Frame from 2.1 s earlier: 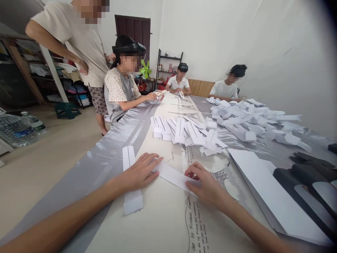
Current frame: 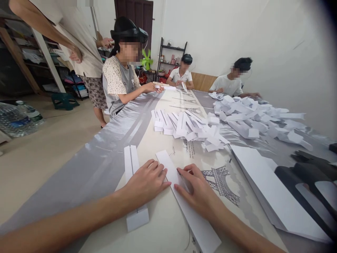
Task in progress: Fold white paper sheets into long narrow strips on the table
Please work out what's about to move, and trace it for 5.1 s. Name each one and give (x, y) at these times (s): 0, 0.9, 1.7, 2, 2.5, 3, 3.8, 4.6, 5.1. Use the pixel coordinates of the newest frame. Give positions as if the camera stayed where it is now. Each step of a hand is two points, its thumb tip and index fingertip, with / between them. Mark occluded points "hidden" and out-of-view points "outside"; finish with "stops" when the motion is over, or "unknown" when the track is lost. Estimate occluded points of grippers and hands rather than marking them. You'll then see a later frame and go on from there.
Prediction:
left hand: (169, 182)/(165, 173) (168, 179)/(162, 170) (169, 178)/(162, 170) (169, 179)/(162, 171) (168, 177)/(162, 172) (158, 169)/(160, 171) (157, 169)/(157, 175) (161, 172)/(164, 166) (163, 175)/(166, 164)
right hand: (179, 184)/(175, 174) (181, 178)/(169, 170) (178, 184)/(170, 167) (180, 179)/(169, 172) (177, 188)/(166, 168) (175, 192)/(164, 172) (175, 192)/(161, 173) stops

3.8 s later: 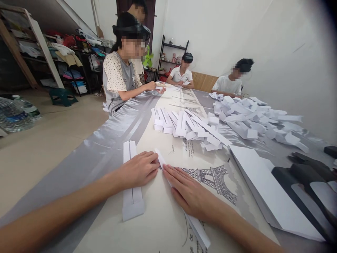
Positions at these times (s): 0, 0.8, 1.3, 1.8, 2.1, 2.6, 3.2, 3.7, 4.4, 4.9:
white paper strip: (175, 190) (176, 188) (175, 191) (176, 191) (177, 189) (172, 181) (170, 180) (169, 181) (165, 181) (164, 181)
left hand: (157, 167)/(156, 173) (161, 170)/(164, 165) (163, 173)/(166, 162) (161, 176)/(167, 161) (160, 169)/(165, 157) (163, 160)/(161, 149) (164, 162)/(160, 149) (161, 161)/(159, 149) (165, 166)/(160, 145) (164, 166)/(159, 145)
right hand: (174, 190)/(161, 171) (174, 190)/(161, 172) (174, 190)/(161, 172) (174, 191)/(161, 172) (173, 185)/(165, 169) (173, 187)/(164, 170) (171, 190)/(163, 173) (176, 192)/(165, 178) (177, 199)/(164, 190) (179, 209)/(167, 201)

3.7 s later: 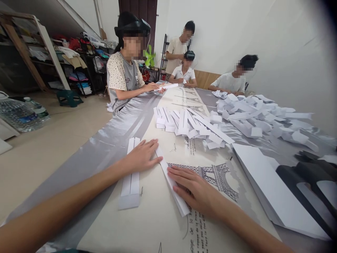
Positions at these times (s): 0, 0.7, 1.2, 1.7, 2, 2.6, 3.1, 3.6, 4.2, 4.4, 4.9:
white paper strip: (170, 178) (166, 177) (165, 177) (165, 177) (165, 176) (172, 164) (170, 167) (171, 171) stops
left hand: (162, 158)/(161, 147) (166, 163)/(161, 143) (166, 163)/(161, 143) (166, 164)/(161, 143) (165, 162)/(160, 143) (163, 164)/(160, 162) (160, 165)/(162, 170) (161, 167)/(161, 173) (163, 166)/(159, 174) (163, 166)/(160, 172) (162, 165)/(160, 171)
right hand: (177, 188)/(166, 174) (177, 195)/(165, 186) (179, 204)/(168, 196) outside/(176, 222) (190, 217)/(179, 211) (184, 166)/(180, 169) (177, 167)/(172, 173) (176, 168)/(174, 176) stops

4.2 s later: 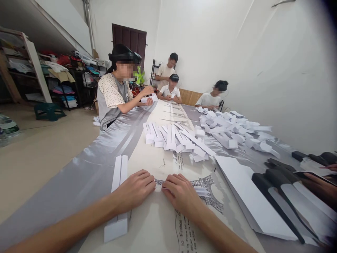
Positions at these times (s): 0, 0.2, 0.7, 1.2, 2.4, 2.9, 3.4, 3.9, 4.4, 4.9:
white paper strip: (161, 187) (160, 187) (160, 187) (165, 181) (166, 178) (162, 182) (162, 183) (159, 178) (158, 177) (152, 171)
left hand: (153, 184)/(150, 193) (153, 183)/(151, 190) (153, 182)/(151, 189) (153, 179)/(149, 183) (146, 160)/(144, 168) (160, 183)/(155, 191) (157, 180)/(154, 190) (159, 182)/(155, 191) (160, 185)/(156, 193) (160, 181)/(154, 194)
right hand: (165, 185)/(165, 191) (164, 186)/(164, 193) (164, 186)/(164, 193) (169, 185)/(168, 189) (169, 183)/(173, 190) (162, 185)/(164, 192) (162, 188)/(164, 194) (160, 188)/(163, 195) (159, 189)/(162, 196) (159, 191)/(160, 195)

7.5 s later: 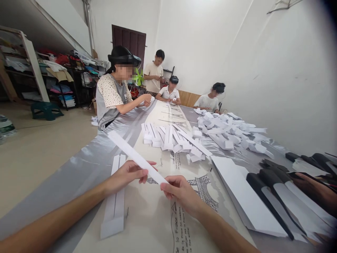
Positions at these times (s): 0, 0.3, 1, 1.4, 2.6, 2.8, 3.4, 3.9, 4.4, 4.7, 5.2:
white paper strip: (138, 160) (143, 163) (144, 162) (142, 162) (141, 175) (142, 176) (140, 174) (143, 165) stops
left hand: (148, 169)/(154, 167) (151, 171)/(152, 177) (150, 171)/(150, 180) (150, 171)/(153, 179) (128, 143)/(128, 148) (131, 146)/(133, 149) (128, 143)/(136, 148) (120, 141)/(129, 145) stops
right hand: (161, 185)/(165, 194) (158, 187)/(157, 186) (160, 184)/(155, 187) (161, 182)/(156, 188) (156, 199)/(159, 204) (156, 198)/(158, 203) (157, 191)/(157, 198) (166, 177)/(167, 187) stops

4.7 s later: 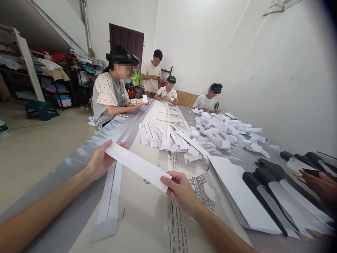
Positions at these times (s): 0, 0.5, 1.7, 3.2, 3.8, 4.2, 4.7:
white paper strip: (138, 165) (138, 165) (144, 159) (154, 183) (159, 177) (160, 180) (152, 162)
left hand: (115, 141)/(124, 144) (114, 142)/(124, 144) (118, 139)/(122, 147) (128, 213)/(121, 225) (142, 209)/(141, 220) (140, 213)/(138, 224) (136, 189)/(134, 199)
right hand: (162, 177)/(164, 187) (161, 178)/(164, 188) (171, 167)/(173, 178) (187, 156)/(190, 165) (165, 173)/(168, 190) (176, 164)/(188, 178) (196, 153)/(191, 145)

